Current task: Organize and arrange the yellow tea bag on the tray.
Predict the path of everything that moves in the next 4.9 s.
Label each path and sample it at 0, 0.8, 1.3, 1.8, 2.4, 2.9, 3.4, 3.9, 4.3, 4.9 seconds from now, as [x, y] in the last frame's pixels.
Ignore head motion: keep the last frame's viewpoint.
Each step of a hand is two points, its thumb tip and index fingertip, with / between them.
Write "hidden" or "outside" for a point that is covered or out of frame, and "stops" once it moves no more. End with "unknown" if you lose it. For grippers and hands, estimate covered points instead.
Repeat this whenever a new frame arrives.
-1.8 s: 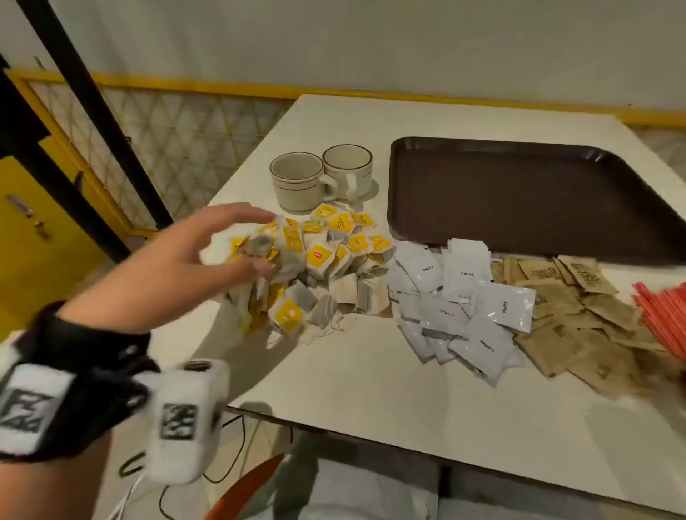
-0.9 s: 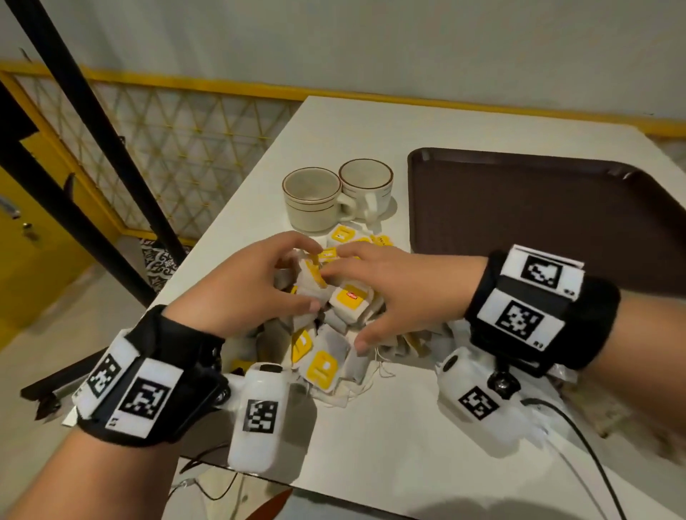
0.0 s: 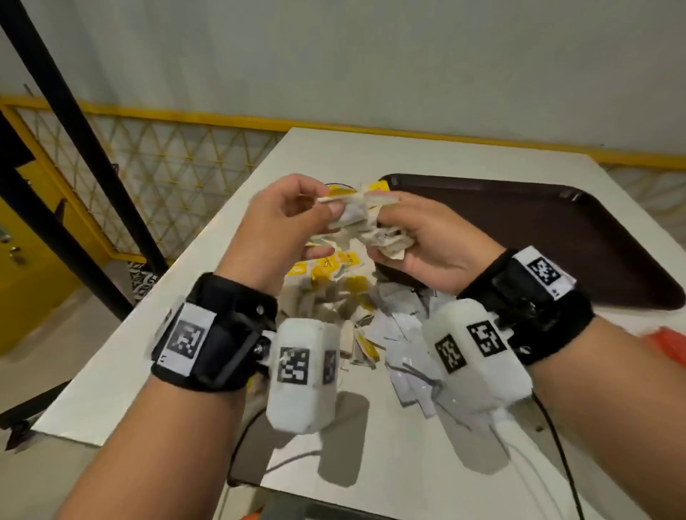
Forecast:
bunch of yellow-tagged tea bags: [362, 218] [510, 253] [499, 266] [501, 265] [499, 264] [476, 246] [504, 256] stops
left hand: [338, 207]/[332, 202] [479, 237]/[477, 228] [474, 249]/[477, 243] [461, 238]/[476, 236] [478, 246]/[481, 238] [459, 228]/[461, 226] [446, 225]/[448, 231] [457, 238]/[461, 232] [465, 238]/[483, 228] [466, 246]/[459, 241]
right hand: [371, 215]/[355, 199] [520, 226]/[496, 226] [512, 229]/[480, 233] [507, 237]/[484, 233] [496, 252]/[470, 240] [469, 231]/[448, 221] [501, 243]/[494, 231] [506, 239]/[499, 232] [505, 240]/[492, 232] [516, 237]/[495, 228]

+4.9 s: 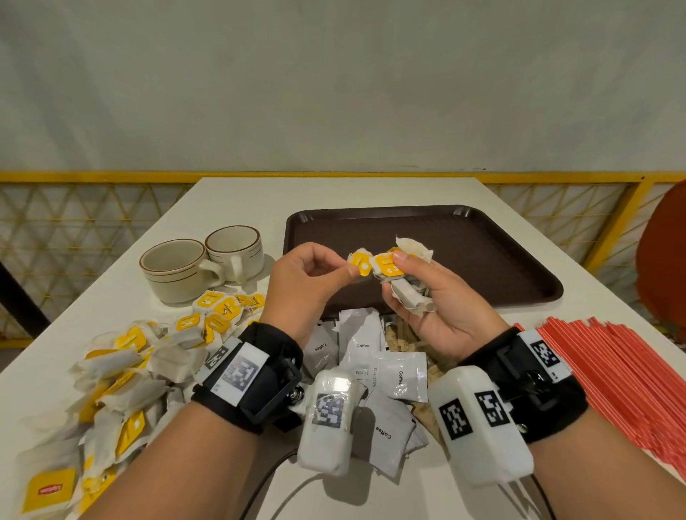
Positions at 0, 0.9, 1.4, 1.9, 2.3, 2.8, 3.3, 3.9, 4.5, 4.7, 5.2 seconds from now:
bunch of yellow-tagged tea bags: [392, 272] [394, 277] [394, 271] [386, 278] [390, 279] [394, 277] [384, 283] [376, 293] [378, 273] stops
left hand: [357, 268]/[347, 264] [370, 257]/[371, 265] [345, 255]/[346, 253] [346, 265]/[347, 238] [363, 268]/[360, 261] [353, 272]/[377, 270] [370, 271]/[372, 259] [369, 284]/[377, 269] [360, 261]/[365, 256] [358, 258]/[364, 252] [330, 255]/[335, 222]
right hand: [395, 253]/[382, 247] [386, 257]/[373, 250] [391, 256]/[386, 244] [378, 282]/[378, 262] [376, 270]/[384, 249] [374, 271]/[375, 262] [359, 289]/[354, 275] [360, 309]/[354, 304] [365, 278]/[368, 270] [369, 278]/[377, 271] [390, 268]/[389, 262]

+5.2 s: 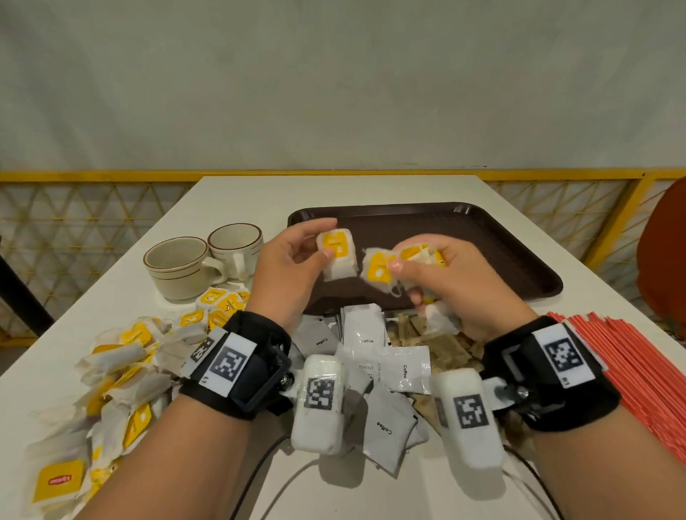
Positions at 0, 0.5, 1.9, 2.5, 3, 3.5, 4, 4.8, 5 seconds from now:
bunch of yellow-tagged tea bags: [379, 265] [387, 271] [382, 273] [377, 278] [372, 285] [367, 285] [374, 279] [373, 274] [378, 271]
left hand: [332, 251]/[337, 219] [359, 255]/[363, 243] [339, 252]/[346, 254] [356, 262]/[369, 264] [354, 269]/[363, 272] [348, 269]/[359, 272] [359, 262]/[364, 262] [361, 264]/[358, 252] [365, 265]/[364, 253]
right hand: [390, 264]/[389, 257] [382, 263]/[387, 258] [402, 259]/[401, 251] [378, 272]/[393, 263] [381, 266]/[377, 253] [381, 283]/[367, 267] [379, 269]/[380, 263] [378, 266]/[381, 264] [380, 259]/[388, 260]

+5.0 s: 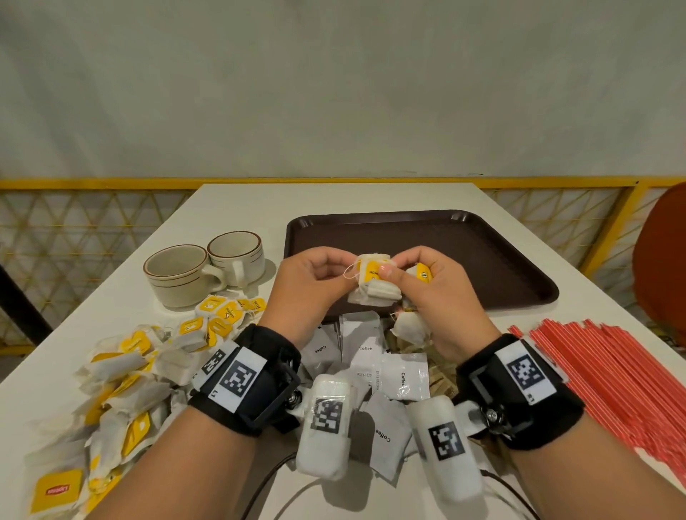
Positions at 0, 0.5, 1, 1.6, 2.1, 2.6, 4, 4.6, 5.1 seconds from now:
bunch of yellow-tagged tea bags: [376, 279] [372, 289] [351, 283] [343, 274] [350, 278] [365, 289] [339, 280] [366, 297] [349, 290]
yellow-tagged tea bag: hidden hidden [388, 311] [384, 316] [361, 318] [371, 287] hidden hidden hidden
yellow-tagged tea bag: hidden hidden hidden hidden [399, 325] [399, 325] [397, 271] [372, 290] hidden
left hand: [363, 273]/[362, 261] [358, 278]/[379, 281] [345, 275]/[360, 272] [340, 269]/[341, 247] [354, 279]/[341, 252] [355, 283]/[351, 260] [334, 278]/[337, 256] [354, 280]/[358, 274] [344, 287]/[341, 272]
right hand: [378, 267]/[386, 268] [414, 241]/[390, 263] [374, 299]/[372, 273] [385, 313]/[378, 263] [366, 304]/[348, 269] [374, 283]/[367, 260] [397, 272]/[395, 246] [368, 291]/[369, 260] [396, 352]/[399, 334]

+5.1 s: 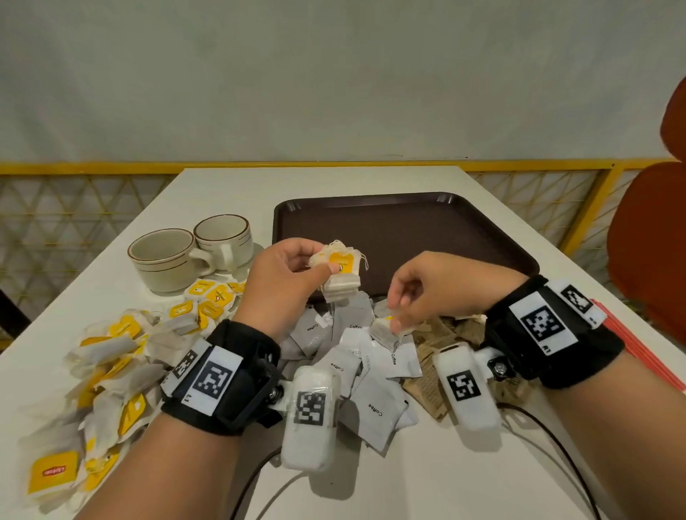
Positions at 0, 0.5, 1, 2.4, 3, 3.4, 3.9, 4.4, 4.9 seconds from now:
bunch of yellow-tagged tea bags: [340, 269] [345, 273] [341, 276] [353, 283] [341, 281] [322, 229] [309, 178] [305, 203] [304, 208]
yellow-tagged tea bag: [386, 331] [391, 316] [375, 322] [354, 268] hidden hidden hidden hidden hidden
yellow-tagged tea bag: [388, 311] [388, 311] [388, 311] [388, 311] [387, 318] [407, 253] [333, 185] [305, 213] hidden
left hand: [335, 266]/[331, 251] [340, 269]/[336, 251] [336, 270]/[331, 255] [354, 273]/[351, 262] [335, 272]/[332, 258] [319, 221]/[316, 209] [309, 179]/[309, 168] [297, 200]/[303, 189] [296, 189]/[296, 190]
right hand: [387, 328]/[389, 311] [400, 311]/[398, 308] [391, 295]/[384, 301] [358, 273]/[357, 250] [384, 315]/[378, 310] [410, 249]/[406, 241] [333, 176]/[330, 177] [305, 199]/[304, 198] [321, 200]/[313, 191]

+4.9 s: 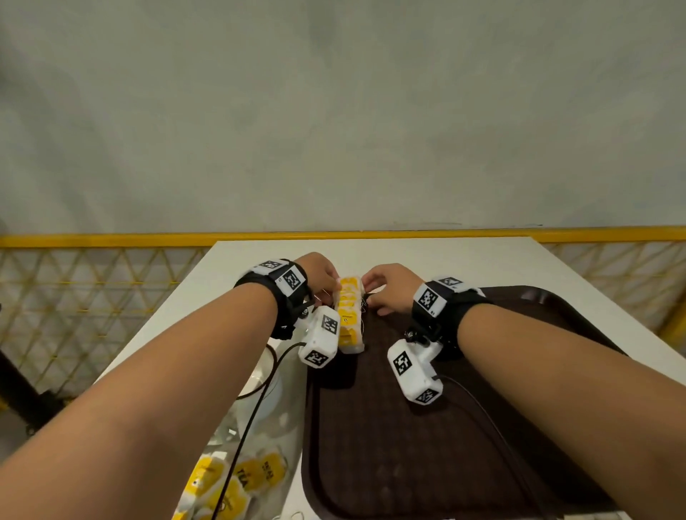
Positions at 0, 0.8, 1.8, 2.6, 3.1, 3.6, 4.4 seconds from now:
bunch of yellow-tagged tea bags: [349, 313] [345, 322] [341, 327] [338, 326] [336, 327] [337, 330] [336, 334]
left hand: [339, 287]/[339, 290] [328, 298]/[325, 296] [326, 328]/[319, 322] [324, 327]/[315, 325] [329, 333]/[327, 335] [326, 342]/[327, 340] [324, 352]/[323, 343]
right hand: [371, 303]/[360, 289] [355, 312]/[347, 310] [366, 334]/[355, 333] [343, 347]/[353, 348] [354, 352]/[350, 342] [351, 355]/[347, 342] [361, 342]/[351, 338]

